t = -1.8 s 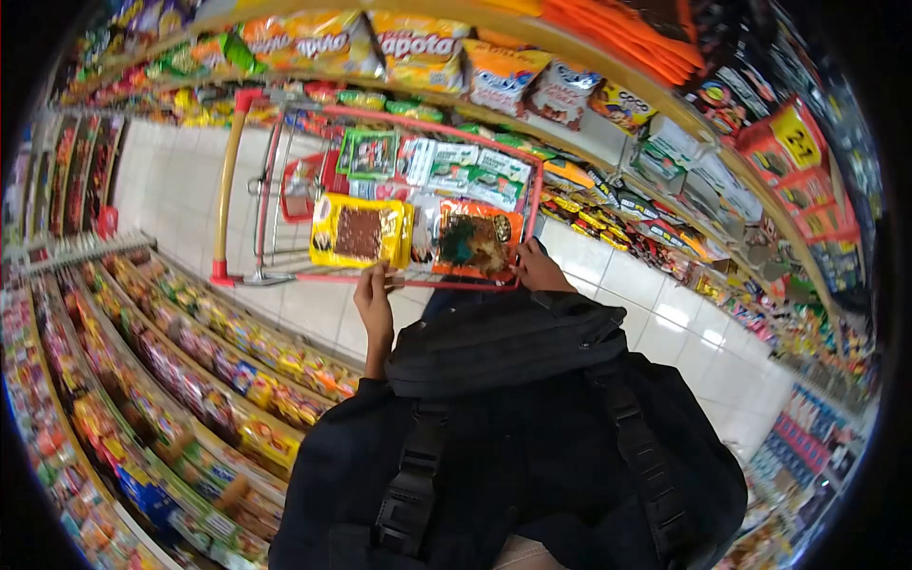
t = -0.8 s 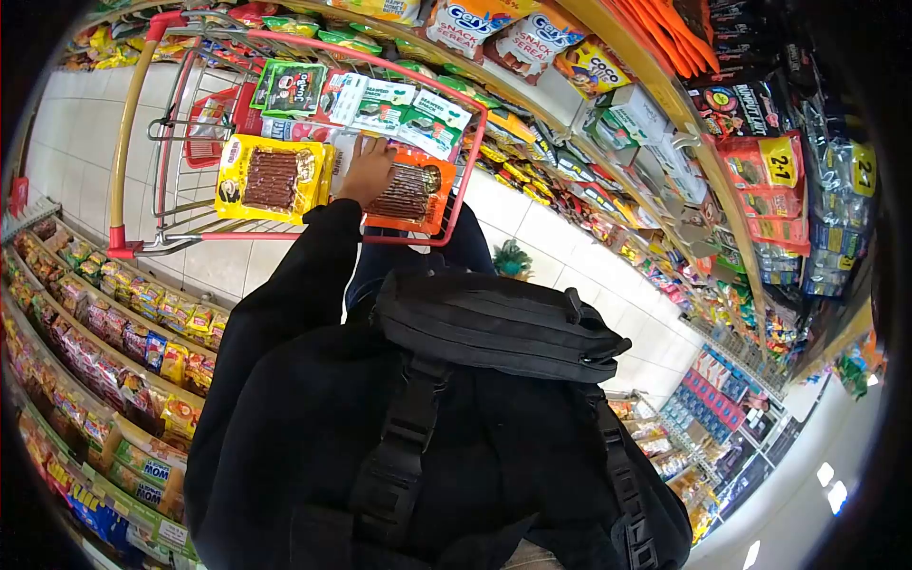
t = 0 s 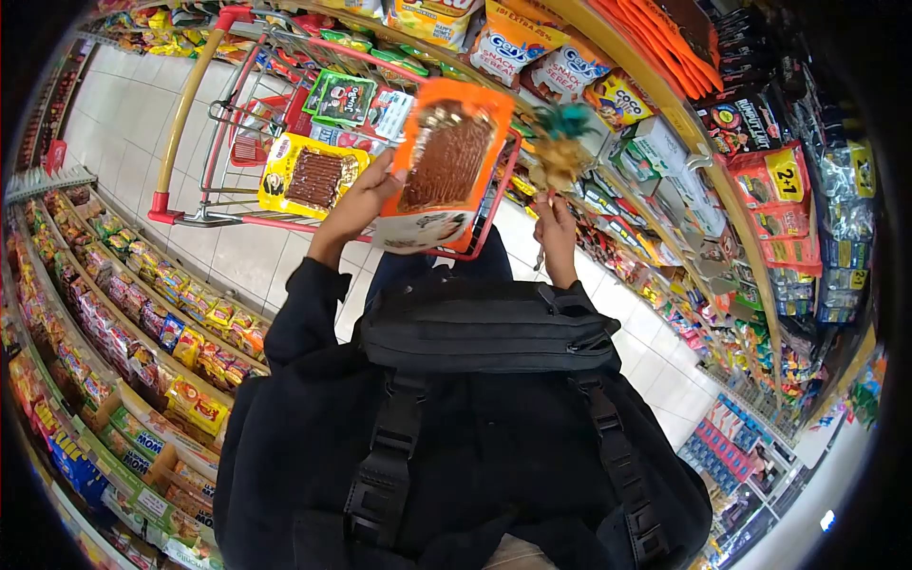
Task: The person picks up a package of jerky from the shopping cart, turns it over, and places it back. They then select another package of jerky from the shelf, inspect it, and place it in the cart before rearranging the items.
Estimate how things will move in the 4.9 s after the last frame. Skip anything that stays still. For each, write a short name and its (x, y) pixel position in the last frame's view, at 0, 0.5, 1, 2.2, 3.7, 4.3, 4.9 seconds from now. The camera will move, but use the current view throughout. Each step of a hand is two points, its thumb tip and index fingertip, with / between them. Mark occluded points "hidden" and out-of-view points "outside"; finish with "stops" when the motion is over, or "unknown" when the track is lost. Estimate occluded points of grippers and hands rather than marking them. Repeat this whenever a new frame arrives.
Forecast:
green and tan feather duster: (559, 154) (483, 126) (407, 148) (428, 144) (479, 125) (430, 125) (448, 169)
orange jerky package: (443, 167) (399, 157) (390, 153) (391, 156) (380, 184) (394, 176) (359, 193)
left hand: (403, 173)/(403, 143) (365, 189)/(354, 157) (372, 191)/(368, 164) (370, 189)/(359, 159) (335, 178)/(382, 156) (350, 171)/(396, 150) (324, 186)/(350, 162)
right hand: (541, 198)/(534, 206) (513, 187)/(508, 188) (474, 206)/(467, 198) (485, 203)/(483, 198) (503, 201)/(498, 194) (480, 196)/(477, 190) (496, 210)/(496, 210)

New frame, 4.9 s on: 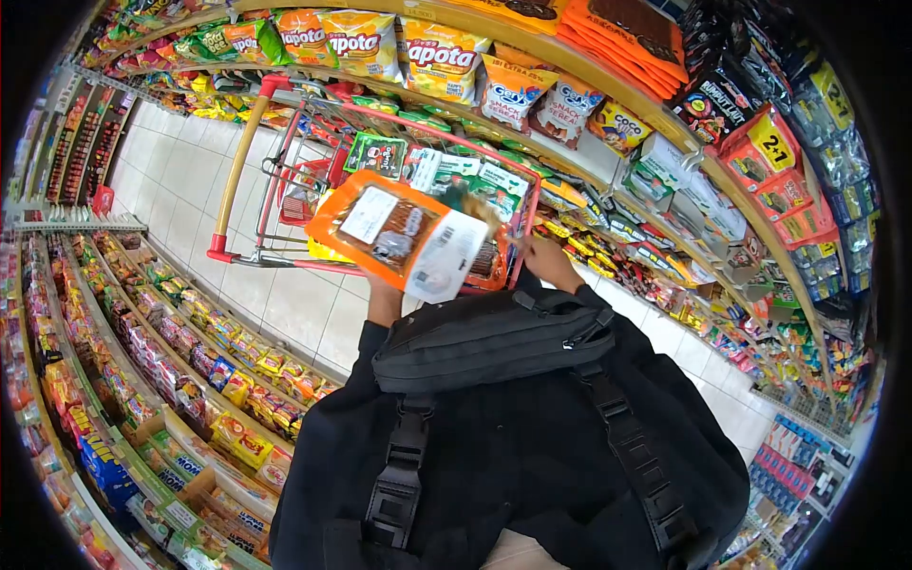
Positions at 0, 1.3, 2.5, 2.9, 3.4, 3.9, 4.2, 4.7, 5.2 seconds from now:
green and tan feather duster: (475, 211) (492, 246) (467, 240) (464, 246) (472, 243) (587, 260) (590, 329) (602, 253) (543, 212)
orange jerky package: (396, 235) outside (634, 16) stops
orange jerky package: (483, 262) (483, 262) (483, 262) (483, 262) (483, 262) (483, 262) (464, 225) (530, 258) (674, 358)
left hand: (365, 228)/(387, 208) (373, 4)/(387, 1) (637, 17)/outside outside (420, 241)/(433, 249) (454, 230)/(451, 208) (457, 234)/(456, 205) (465, 243)/(467, 238) (546, 307)/(540, 303)
right hand: (521, 243)/(522, 245) (511, 232)/(501, 239) (551, 317)/(547, 319) (540, 313)/(544, 306) (511, 271)/(521, 265) (597, 301)/(597, 318) (598, 369)/(594, 383) (606, 298)/(613, 317) (558, 282)/(564, 263)

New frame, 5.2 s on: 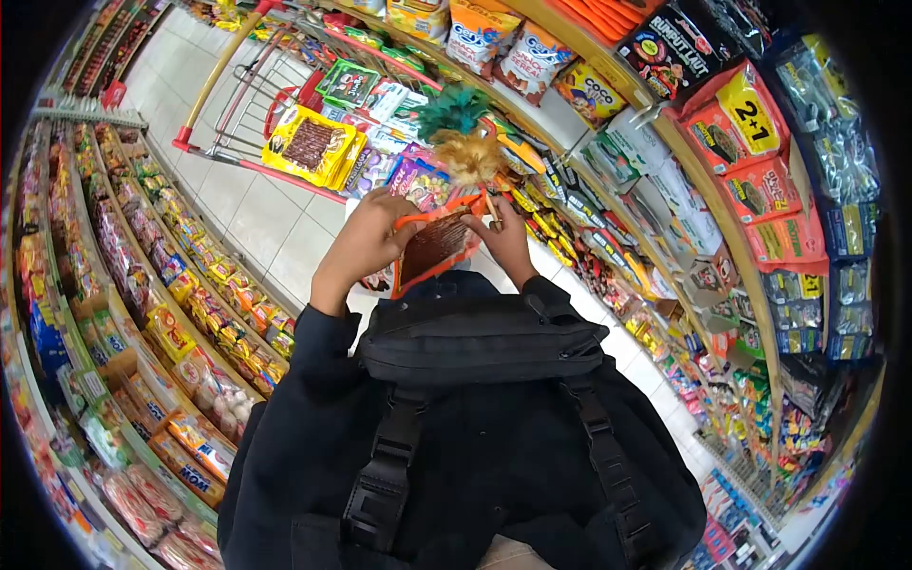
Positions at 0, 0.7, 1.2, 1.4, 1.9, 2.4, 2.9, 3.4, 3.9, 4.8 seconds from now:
green and tan feather duster: (465, 145) (522, 116) (536, 146) (570, 165) (555, 184) (534, 185) (499, 190) (531, 166) (483, 126) (428, 101)
orange jerky package: (432, 244) (494, 227) (462, 208) (465, 212) (458, 219) (446, 209) (480, 212) (463, 215) (409, 201) (261, 124)
left hand: (420, 228)/(417, 223) (445, 223)/(452, 235) (408, 209)/(433, 195) (411, 210)/(429, 194) (395, 204)/(432, 189) (379, 205)/(418, 183) (419, 196)/(452, 183) (410, 207)/(442, 193) (366, 190)/(396, 179) (280, 135)/(316, 109)
right hand: (464, 221)/(480, 205) (530, 189)/(509, 182) (545, 224)/(521, 225) (549, 232)/(540, 234) (548, 241)/(540, 241) (552, 255)/(548, 244) (537, 255)/(535, 254) (542, 235)/(539, 233) (482, 212)/(483, 204) (441, 161)/(446, 161)

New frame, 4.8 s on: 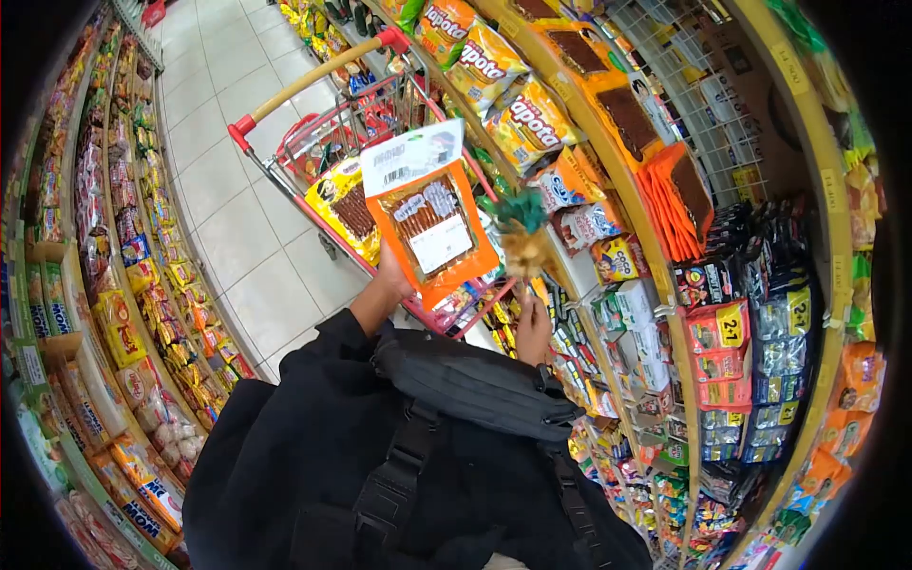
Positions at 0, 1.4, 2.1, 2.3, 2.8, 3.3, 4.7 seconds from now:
green and tan feather duster: (523, 242) (502, 253) (484, 298) (496, 301) (488, 299) (452, 289) (445, 296)
orange jerky package: (428, 218) (415, 216) (471, 216) (515, 221) (660, 127) (693, 182) (693, 193)
left hand: (390, 212)/(438, 206) (379, 207)/(419, 204) (443, 214)/(469, 217) (488, 237)/(487, 217) (628, 88)/(631, 77) (696, 150)/(683, 136) (691, 164)/(695, 146)
right hand: (519, 300)/(517, 298) (505, 303)/(500, 299) (483, 294)/(492, 260) (545, 268)/(543, 252) (552, 309)/(531, 306) (499, 358)/(493, 356) (495, 376)/(500, 376)

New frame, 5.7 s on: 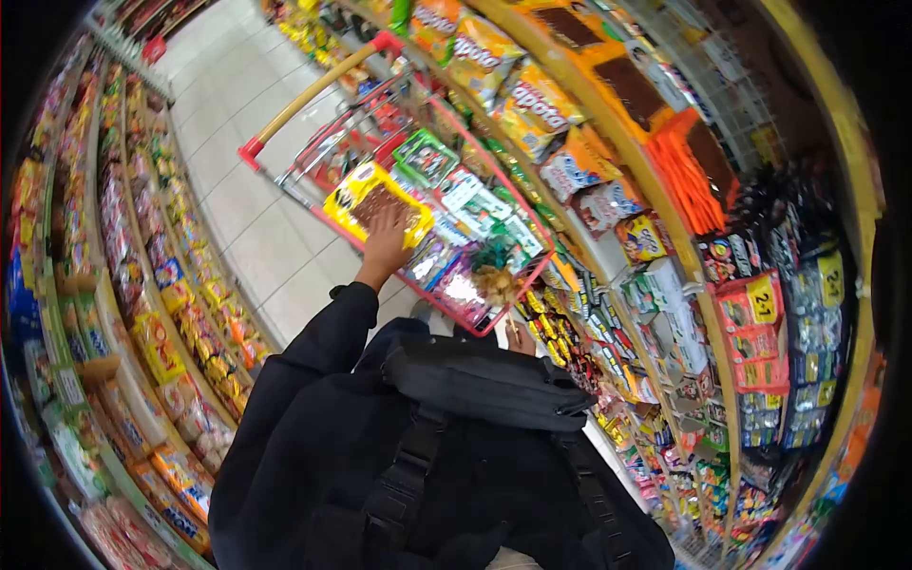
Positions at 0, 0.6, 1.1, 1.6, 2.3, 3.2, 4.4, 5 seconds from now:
green and tan feather duster: (494, 275) (524, 222) (508, 215) (482, 198) (436, 157) (430, 108) (364, 164) (383, 89)
yellow jerky package: (378, 209) (379, 209) (366, 204) (349, 187) (318, 149) (374, 151) (339, 160) (353, 161)
red shopping cart: (416, 199) (418, 201) (399, 203) (381, 190) (351, 155) (347, 144) stops
left hand: (408, 247)/(403, 214) (406, 245)/(392, 211) (390, 234)/(381, 205) (368, 217)/(360, 190) (326, 170)/(324, 148) (364, 170)/(371, 147) (306, 159)/(330, 148) (323, 155)/(344, 149)
right hand: (508, 327)/(510, 321) (552, 265)/(552, 257) (501, 271)/(520, 253) (473, 261)/(496, 243) (426, 214)/(455, 195) (425, 147)/(410, 158) (428, 171)/(430, 174) (422, 128)/(423, 135)

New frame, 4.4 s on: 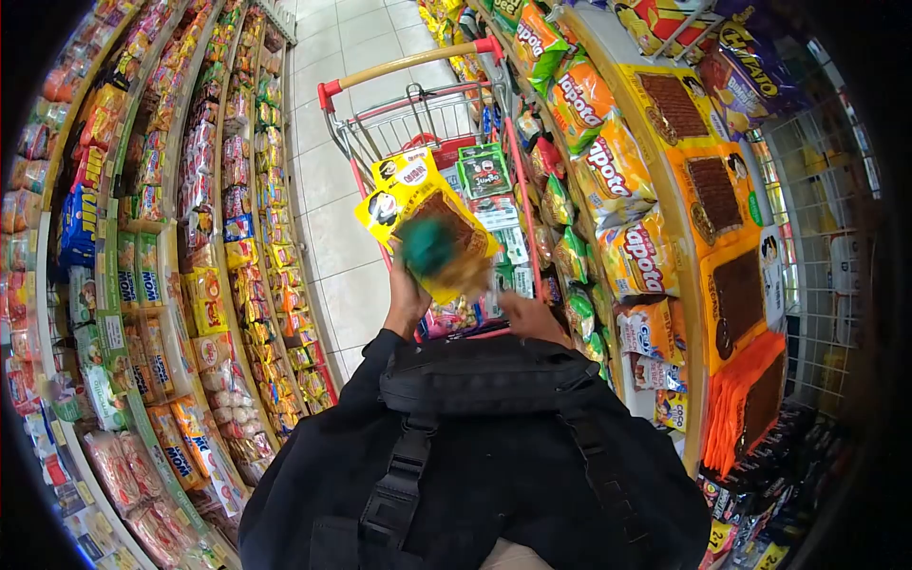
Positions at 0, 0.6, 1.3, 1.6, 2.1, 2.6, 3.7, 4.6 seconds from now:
green and tan feather duster: (449, 259) (494, 188) (490, 239) (529, 204) (457, 209) (469, 260) (439, 256) (500, 308)
yellow jerky package: (428, 232) (439, 240) (421, 243) (434, 246) (493, 254) (419, 256) (429, 260) (543, 222)
left hand: (390, 243)/(420, 231) (408, 248)/(433, 237) (389, 251)/(417, 237) (394, 252)/(421, 237) (442, 261)/(454, 253) (388, 263)/(427, 242) (400, 265)/(434, 245) (511, 247)/(511, 204)
right hand: (508, 296)/(509, 293) (518, 255)/(517, 258) (517, 296)/(516, 299) (528, 267)/(522, 269) (497, 272)/(503, 266) (519, 301)/(517, 300) (496, 298)/(498, 294) (547, 245)/(544, 217)

